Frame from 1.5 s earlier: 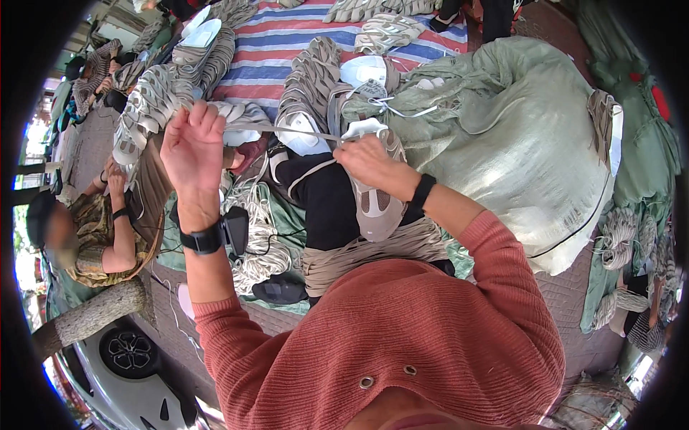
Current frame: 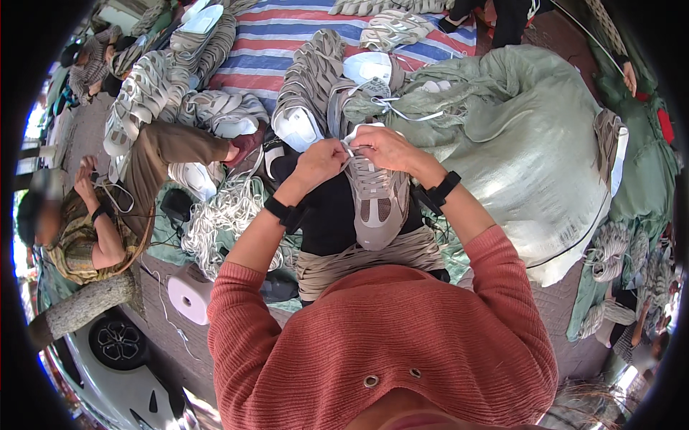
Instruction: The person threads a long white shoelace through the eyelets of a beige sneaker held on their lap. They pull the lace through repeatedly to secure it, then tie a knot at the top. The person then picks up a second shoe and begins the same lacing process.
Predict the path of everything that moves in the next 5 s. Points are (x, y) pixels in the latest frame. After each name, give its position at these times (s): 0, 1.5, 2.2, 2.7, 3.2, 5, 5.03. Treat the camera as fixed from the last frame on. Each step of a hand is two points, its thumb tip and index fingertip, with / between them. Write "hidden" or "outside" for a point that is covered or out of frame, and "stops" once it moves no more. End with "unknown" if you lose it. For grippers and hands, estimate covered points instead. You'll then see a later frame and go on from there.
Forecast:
flat off-white shoelace: (371, 175) (356, 171) (370, 178) stops
left hand: (346, 155)/(339, 159) (256, 150)/(245, 163) (367, 150)/(369, 142) (368, 153)/(372, 145) (368, 153)/(374, 141) (364, 212)/(375, 191) (365, 213)/(378, 192)
right hand: (362, 155)/(355, 148) (395, 143)/(394, 153) (391, 147)/(388, 156) (393, 149)/(391, 159) (393, 149)/(393, 159) (382, 128)/(377, 117) (382, 127)/(376, 117)

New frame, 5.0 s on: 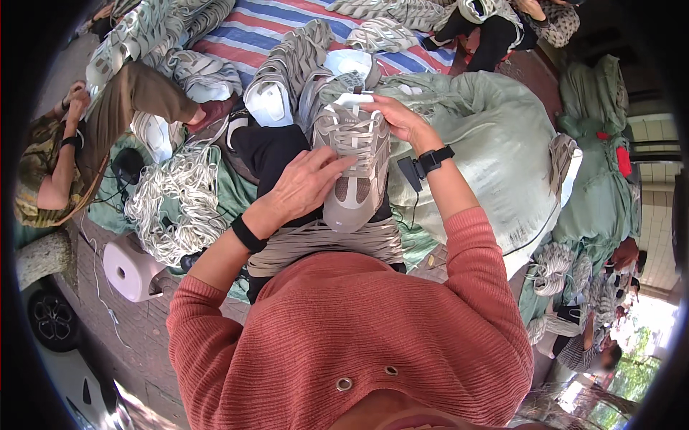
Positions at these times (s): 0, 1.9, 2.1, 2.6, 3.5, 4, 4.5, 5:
beige sneaker upper: (352, 167) (527, 213) (570, 228) (570, 183) (571, 190) stops
beige sneaker upper: hidden hidden hidden hidden (340, 129) (335, 145) (331, 143) (341, 91)
flat off-white shoelace: (353, 145) (523, 200) hidden hidden hidden hidden hidden hidden
left hand: (337, 180)/(355, 160) (385, 148)/(385, 131) (314, 123)/(315, 110) (270, 133)/(267, 125) (265, 147)/(264, 139) (239, 163)/(239, 157) (239, 160)/(239, 156) (241, 151)/(239, 148)
right hand: (363, 109)/(357, 102) (549, 222)/(553, 209) (587, 234)/(591, 230) (566, 172)/(576, 174) (376, 116)/(371, 115) (337, 129)/(342, 132) (331, 131)/(333, 135) (349, 98)/(347, 105)

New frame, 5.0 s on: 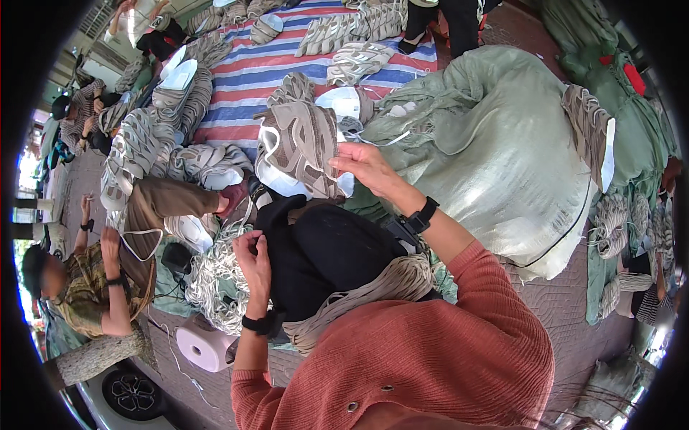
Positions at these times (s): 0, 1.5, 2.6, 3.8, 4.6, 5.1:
beige sneaker upper: (299, 148) (236, 178) (277, 238) (350, 227) (353, 214) (338, 222)
beige sneaker upper: (323, 156) (370, 100) (334, 146) stops
left hand: (261, 238)/(259, 234) (219, 184)/(224, 182) (242, 248)/(259, 234) (360, 247)/(302, 212) (380, 244)/(330, 214) (363, 302)/(359, 297)
right hand: (333, 161)/(334, 166) (415, 91)/(406, 82) (311, 177)/(295, 185) (310, 180)/(307, 159) (335, 179)/(328, 171) (322, 188)/(318, 177)

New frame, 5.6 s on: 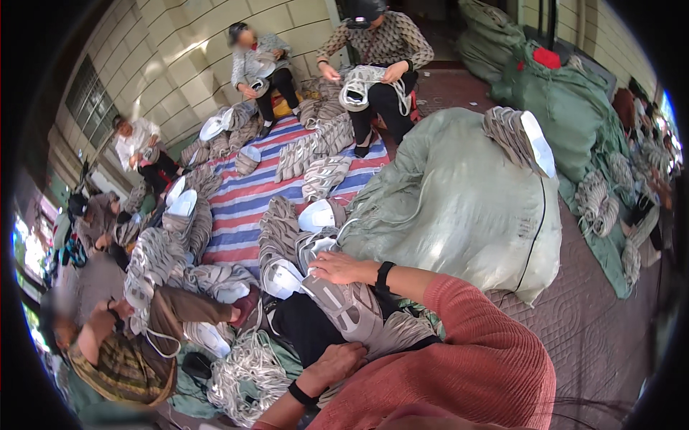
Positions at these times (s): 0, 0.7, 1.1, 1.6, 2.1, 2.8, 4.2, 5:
flat off-white shoelace: hidden (322, 266) (321, 254) (314, 273) (349, 267) (342, 284) (335, 294) (340, 304)
left hand: (363, 361)/(362, 357) (208, 291)/(216, 301) (209, 335)/(214, 344) (302, 277)/(299, 286) (326, 289)/(326, 295) (336, 291)/(324, 278) (327, 295)/(327, 296) (332, 303)/(330, 314)
right hand: (316, 273)/(312, 266) (376, 250)/(373, 256) (496, 107)/(495, 111) (329, 266)/(332, 275) (369, 233)/(368, 227) (342, 285)/(338, 282) (340, 288)/(337, 289) (348, 292)/(349, 291)

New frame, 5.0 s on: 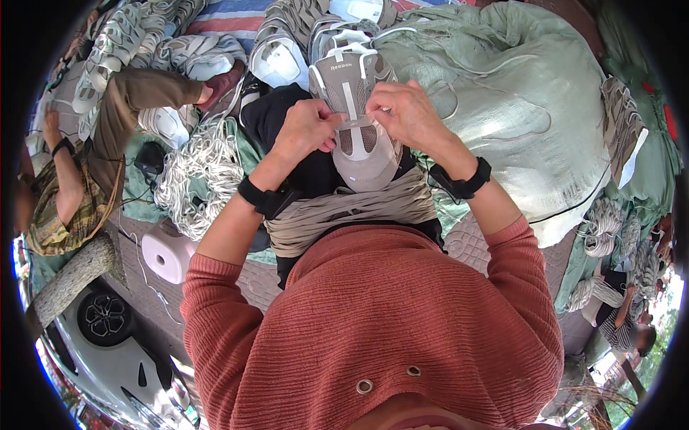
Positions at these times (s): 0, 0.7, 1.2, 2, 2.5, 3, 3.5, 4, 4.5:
flat off-white shoelace: (355, 123) (355, 125) (357, 124) (366, 120) (364, 116) (292, 142) (339, 122) (363, 118) (329, 98)
left hand: (344, 116)/(333, 128) (345, 119)/(333, 129) (346, 118)/(335, 128) (349, 120)/(350, 114) (325, 113)/(324, 94) (99, 289)/(100, 285) (135, 133)/(140, 121) (341, 55)/(346, 58) (232, 68)/(235, 69)
right hand: (375, 113)/(378, 112) (373, 117)/(375, 113) (369, 117)/(367, 116) (375, 109)/(372, 108) (382, 114)/(373, 103) (524, 87)/(514, 81) (580, 51)/(588, 54) (388, 68)/(390, 69) outside

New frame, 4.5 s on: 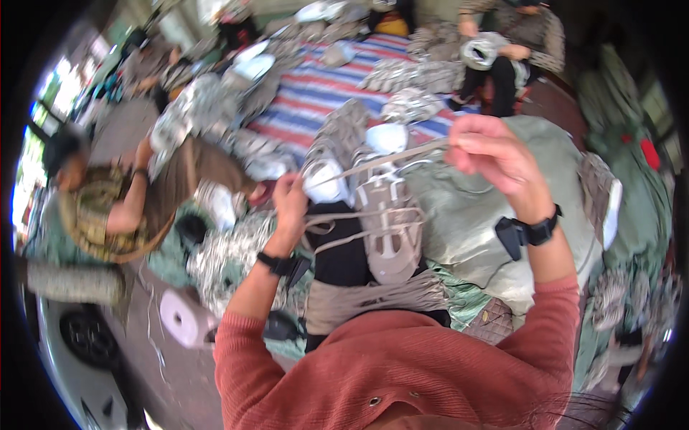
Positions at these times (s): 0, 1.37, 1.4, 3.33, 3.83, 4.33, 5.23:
flat off-white shoelace: (377, 210) (375, 224) (375, 224) (307, 141) (288, 142) (279, 132) (427, 209)
left hand: (301, 177)/(302, 178) (367, 125)/(382, 130) (367, 125)/(383, 132) outside unknown
right hand: (463, 140)/(447, 141) (375, 121)/(367, 118) (376, 117)/(368, 114) (367, 228)/(368, 224) (380, 218)/(372, 220) (383, 231)/(377, 226) (536, 134)/(527, 130)

